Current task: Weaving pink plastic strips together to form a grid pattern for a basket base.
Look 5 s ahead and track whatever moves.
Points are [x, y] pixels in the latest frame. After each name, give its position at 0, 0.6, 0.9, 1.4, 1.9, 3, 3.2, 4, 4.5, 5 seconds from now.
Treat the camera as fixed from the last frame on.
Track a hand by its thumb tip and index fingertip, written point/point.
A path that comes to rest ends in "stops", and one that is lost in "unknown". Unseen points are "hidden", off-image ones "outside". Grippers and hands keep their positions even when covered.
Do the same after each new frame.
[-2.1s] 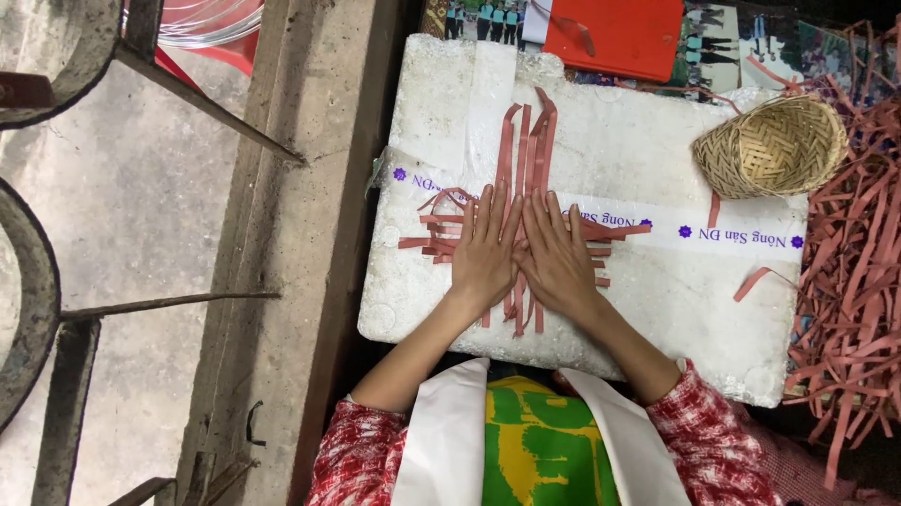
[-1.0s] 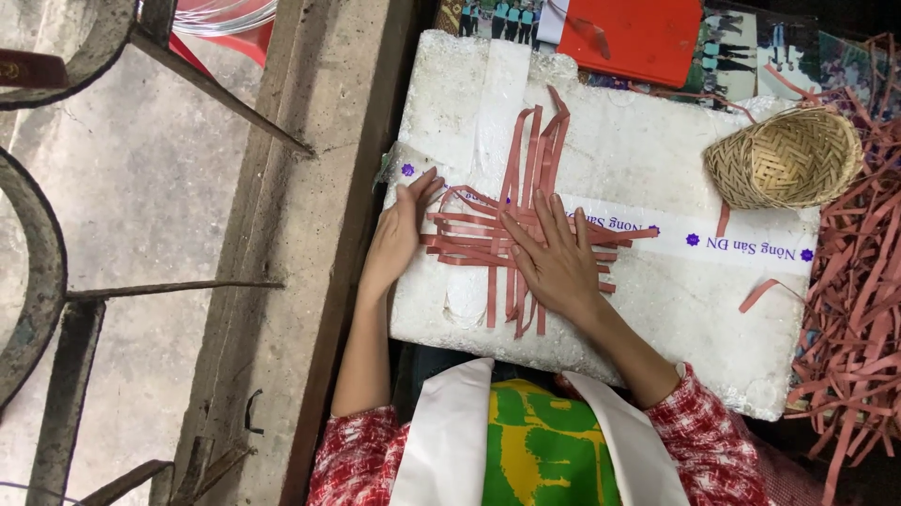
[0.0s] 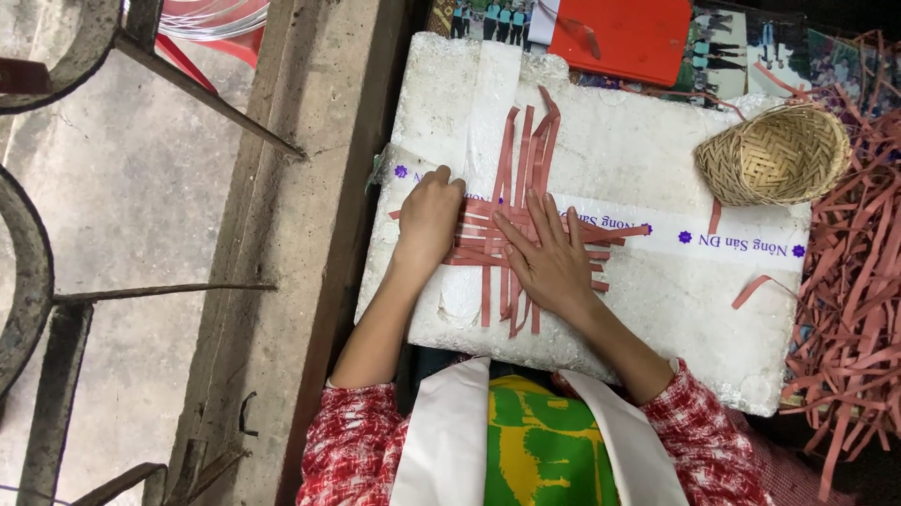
left hand: [445, 208]/[454, 202] [486, 260]/[472, 258] [490, 294]/[475, 276] [499, 305]/[496, 280] [502, 305]/[498, 284] [497, 237]/[495, 207] [499, 238]/[493, 208] [500, 234]/[493, 206] [503, 230]/[495, 207] [515, 248]/[496, 207]
right hand: [506, 247]/[493, 216] [506, 248]/[495, 215] [507, 249]/[502, 210] [509, 249]/[494, 217] [507, 249]/[495, 220] [508, 246]/[517, 214] [509, 248]/[516, 211] [523, 265]/[516, 221] [523, 262]/[518, 224] [531, 269]/[519, 220]

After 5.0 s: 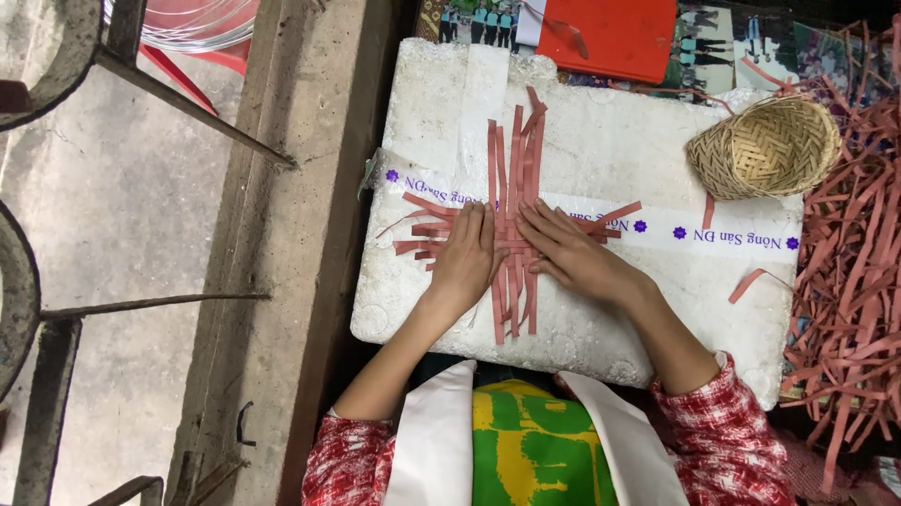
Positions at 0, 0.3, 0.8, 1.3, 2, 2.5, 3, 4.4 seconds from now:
left hand: [509, 251]/[489, 211] [507, 260]/[488, 210] [506, 258]/[488, 210] [506, 258]/[487, 211] [506, 256]/[487, 210] [505, 257]/[487, 210] [507, 256]/[487, 210] [540, 254]/[533, 209]
right hand: [526, 272]/[512, 224] [525, 265]/[511, 226] [523, 263]/[511, 228] [554, 268]/[548, 251] [565, 263]/[567, 266] [566, 275]/[561, 291] [531, 263]/[525, 239] [847, 264]/[852, 257]

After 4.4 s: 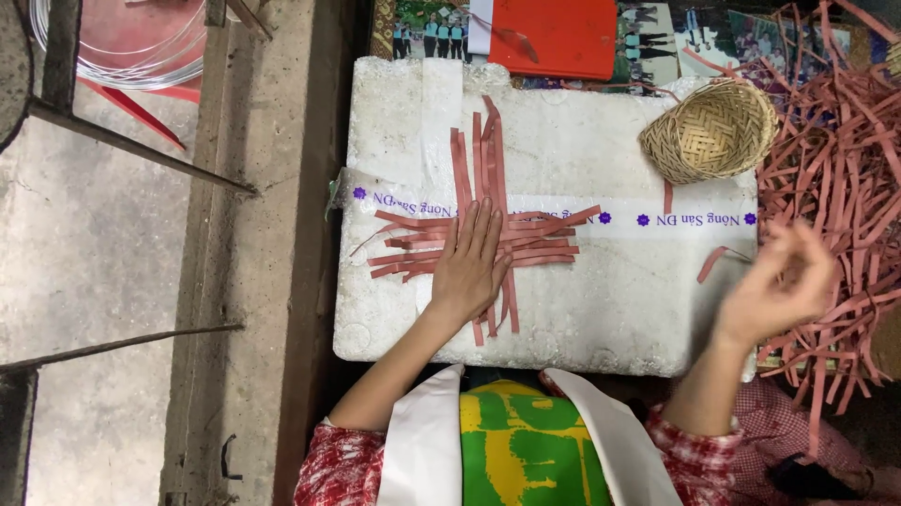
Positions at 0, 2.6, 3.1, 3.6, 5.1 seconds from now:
pink plastic strip: hidden hidden hidden [838, 153] [524, 134]
left hand: [512, 255]/[500, 212] [510, 255]/[498, 215] [511, 254]/[499, 213] [514, 255]/[503, 211] [514, 256]/[515, 223]

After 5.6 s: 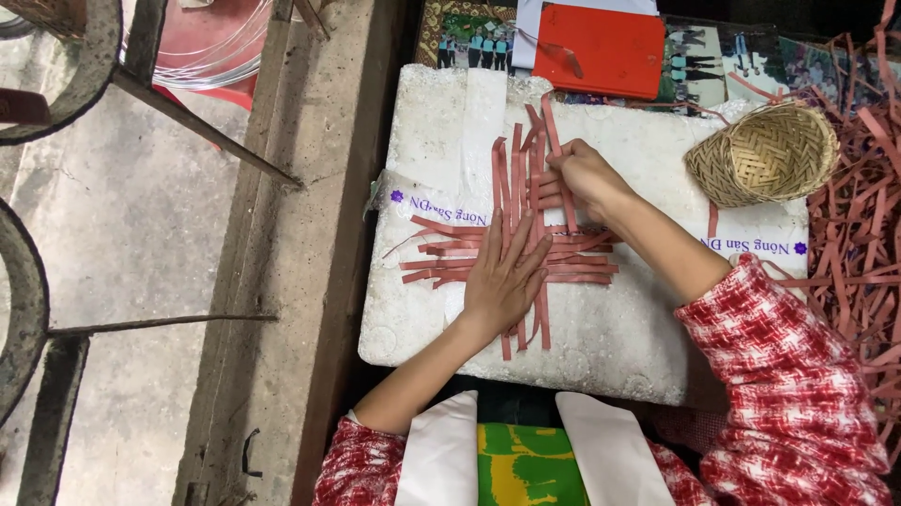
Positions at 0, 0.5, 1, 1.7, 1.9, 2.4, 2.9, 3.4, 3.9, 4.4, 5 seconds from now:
pink plastic strip: [558, 157] [548, 150] [554, 146] [552, 136] [545, 146] [533, 135] [517, 162] [513, 166] [521, 183] [529, 203] [524, 221]
right hand: [551, 158]/[549, 160] [543, 152]/[539, 151] [552, 148]/[546, 148] [551, 139]/[544, 136] [543, 144]/[536, 141] [528, 145]/[522, 137] [508, 167]/[499, 162] [523, 174]/[508, 175] [528, 185]/[516, 187] [551, 205]/[562, 199] [548, 224]/[554, 225]

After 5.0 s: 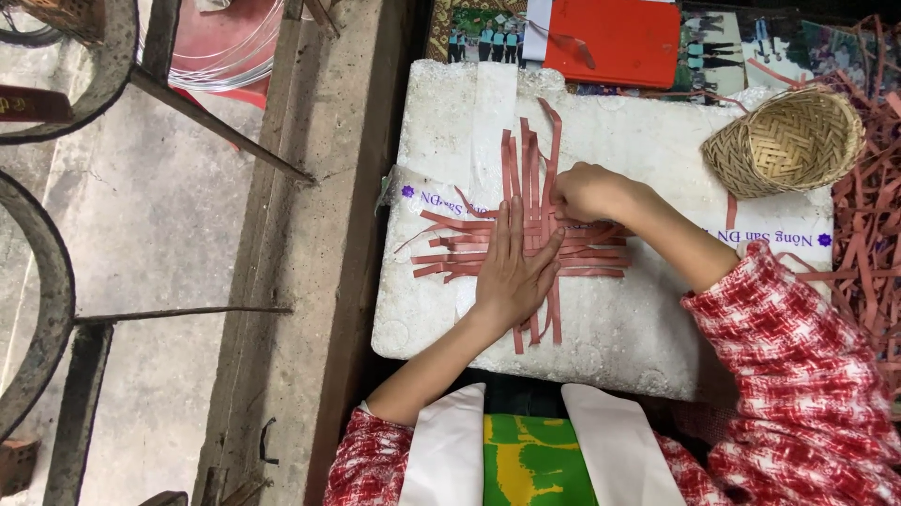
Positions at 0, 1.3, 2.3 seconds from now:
right hand: [559, 215]/[566, 216] [574, 218]/[567, 208] [866, 171]/[866, 180]

